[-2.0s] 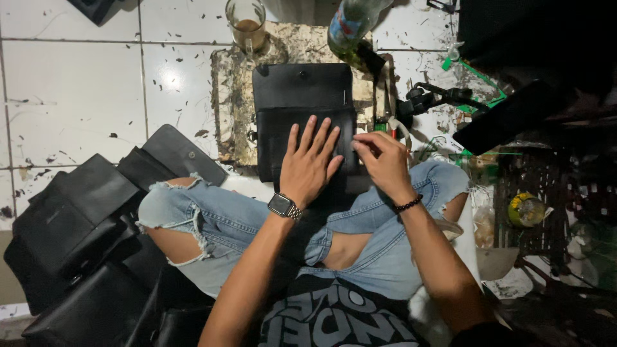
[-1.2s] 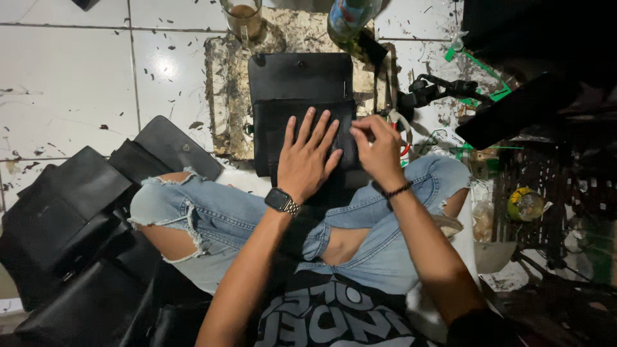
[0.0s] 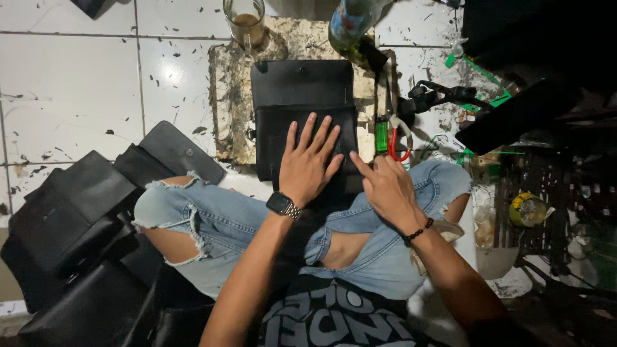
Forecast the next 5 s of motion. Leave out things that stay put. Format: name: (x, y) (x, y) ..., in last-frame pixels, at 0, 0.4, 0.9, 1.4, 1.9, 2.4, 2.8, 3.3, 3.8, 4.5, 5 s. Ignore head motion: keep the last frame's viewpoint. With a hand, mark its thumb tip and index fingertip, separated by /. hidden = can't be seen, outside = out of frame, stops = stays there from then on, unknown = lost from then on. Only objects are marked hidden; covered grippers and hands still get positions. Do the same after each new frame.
small rubber eraser piece: hidden hidden hidden (355, 137) (356, 135) (349, 137) (347, 139) (343, 120) (344, 125) (316, 122) (273, 130)
left hand: (345, 161)/(340, 133) (344, 161)/(340, 132) (344, 162)/(340, 134) (340, 158)/(340, 131) (340, 158)/(340, 131) (340, 158)/(340, 132) (340, 158)/(340, 132) (340, 157)/(340, 131) (339, 156)/(340, 131) (336, 159)/(337, 137) (326, 181)/(305, 165)
right hand: (368, 179)/(351, 159) (365, 185)/(350, 164) (359, 176)/(350, 151) (358, 142)/(354, 129) (361, 145)/(353, 134) (351, 147)/(350, 136) (350, 148)/(346, 143) (345, 131)/(343, 127) (345, 135)/(343, 134) (323, 129)/(321, 123) (279, 138)/(274, 135)

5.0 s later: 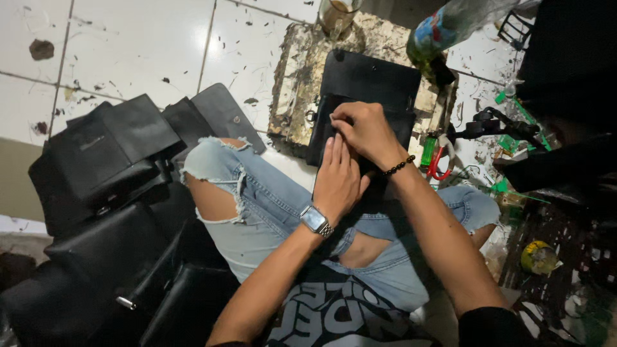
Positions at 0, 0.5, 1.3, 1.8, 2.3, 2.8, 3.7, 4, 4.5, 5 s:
small rubber eraser piece: (334, 119) (329, 117) hidden hidden hidden hidden hidden (368, 93) (370, 111) (370, 112)
left hand: (370, 180)/(352, 160) (370, 182)/(369, 152) (373, 177)/(369, 155) (373, 194)/(369, 156) (370, 185)/(366, 156) (370, 176)/(369, 156) (365, 170)/(362, 153) (384, 188)/(360, 142) (353, 168)/(329, 136) (348, 160)/(332, 143)
right hand: (337, 128)/(334, 124) (328, 129)/(329, 112) (331, 149)/(326, 147) (335, 131)/(326, 125) (332, 122)/(328, 116) (333, 152)/(326, 147) (333, 157)/(327, 153) (369, 100)/(372, 96) (372, 120)/(375, 114) (372, 119)/(373, 115)

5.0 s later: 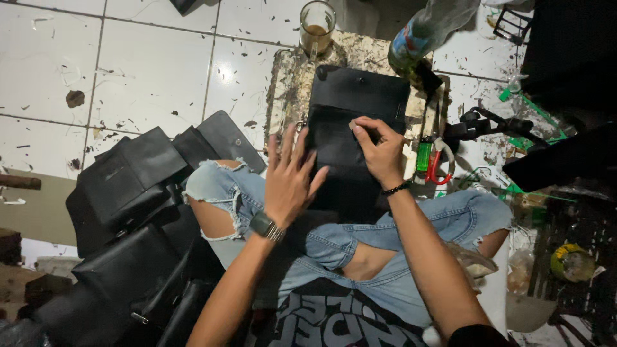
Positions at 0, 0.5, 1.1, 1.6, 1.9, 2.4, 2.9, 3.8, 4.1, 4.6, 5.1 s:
small rubber eraser piece: (353, 124) (354, 124) (354, 124) (355, 124) (361, 121) (380, 115) (378, 116) (375, 118) (375, 118) (385, 116) (377, 175)
left hand: (331, 172)/(317, 158) (332, 163)/(321, 138) (328, 164)/(319, 142) (333, 174)/(322, 163) (295, 215)/(328, 170) (335, 185)/(331, 157) (334, 160)/(320, 131) (307, 209)/(295, 219) (290, 174)/(312, 140) (335, 168)/(321, 154) (335, 141)/(319, 144)
right hand: (355, 131)/(356, 128) (357, 132)/(357, 128) (356, 132)/(357, 128) (359, 131)/(359, 128) (365, 127)/(365, 123) (391, 122)/(385, 117) (388, 122)/(382, 118) (385, 123)/(379, 119) (386, 122)/(380, 119) (393, 119)/(389, 111) (373, 180)/(379, 181)

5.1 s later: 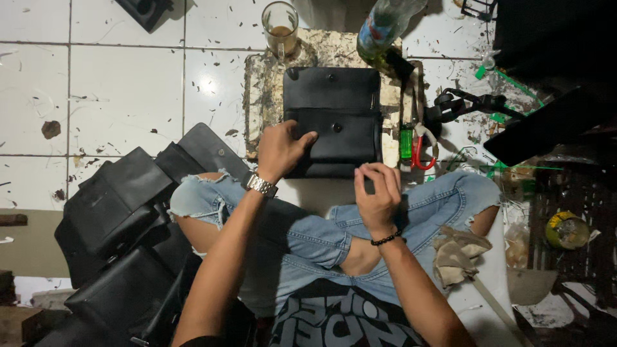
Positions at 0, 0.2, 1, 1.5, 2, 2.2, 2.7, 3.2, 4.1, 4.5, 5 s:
black leather flap bag: (332, 123) (332, 123) (334, 128) (288, 117) (316, 132) (312, 133) stops
small rubber eraser piece: (360, 169) (354, 169) (383, 153) (392, 150) (365, 152) (347, 156) (354, 159) (352, 138) (345, 95) (345, 91) (348, 115)
left hand: (315, 140)/(300, 144) (314, 140)/(300, 145) (315, 132)/(295, 105) (306, 193)/(313, 189) (343, 182)/(338, 157) (336, 176)/(326, 152) (343, 144)/(334, 114) (338, 141)/(335, 113) stops
right hand: (357, 174)/(363, 174) (354, 172)/(357, 180) (390, 162)/(388, 155) (400, 159)/(398, 147) (376, 162)/(371, 152) (349, 166)/(344, 158) (354, 166)/(350, 160) (351, 146)/(352, 144) (346, 102)/(347, 102) (345, 98)/(347, 100) (349, 123)/(349, 122)

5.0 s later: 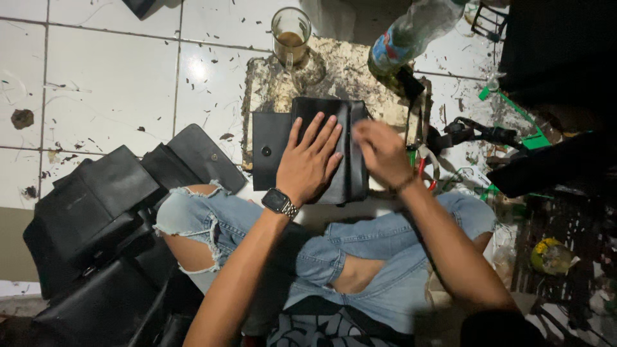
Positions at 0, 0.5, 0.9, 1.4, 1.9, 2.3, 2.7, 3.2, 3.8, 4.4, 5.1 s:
small rubber eraser piece: (355, 133) (353, 143) (352, 140) (353, 150) (352, 149) (353, 179) (353, 177) (351, 183) (358, 180) (354, 183) (352, 139)
right hand: (355, 141)/(355, 141) (352, 152)/(352, 150) (353, 150)/(353, 149) (356, 161)/(357, 159) (355, 159)/(357, 159) (356, 190)/(354, 189) (355, 188)/(354, 189) (353, 194)/(351, 195) (360, 185)/(361, 182) (357, 189)/(355, 189) (355, 144)/(355, 144)

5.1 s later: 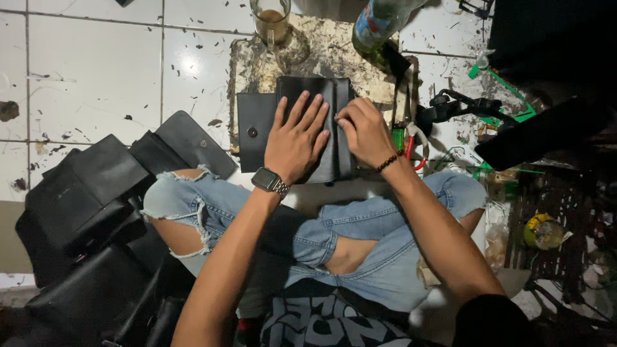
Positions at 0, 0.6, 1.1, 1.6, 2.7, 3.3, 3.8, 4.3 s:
small rubber eraser piece: (337, 118) (341, 152) (340, 168) (338, 136) (336, 87) (338, 85) (367, 104) hidden
right hand: (340, 122)/(341, 123) (342, 161)/(343, 161) (341, 175)/(343, 175) (340, 142)/(342, 143) (336, 93)/(339, 93) (338, 91)/(342, 91) (368, 110)/(373, 113) (327, 115)/(338, 91)

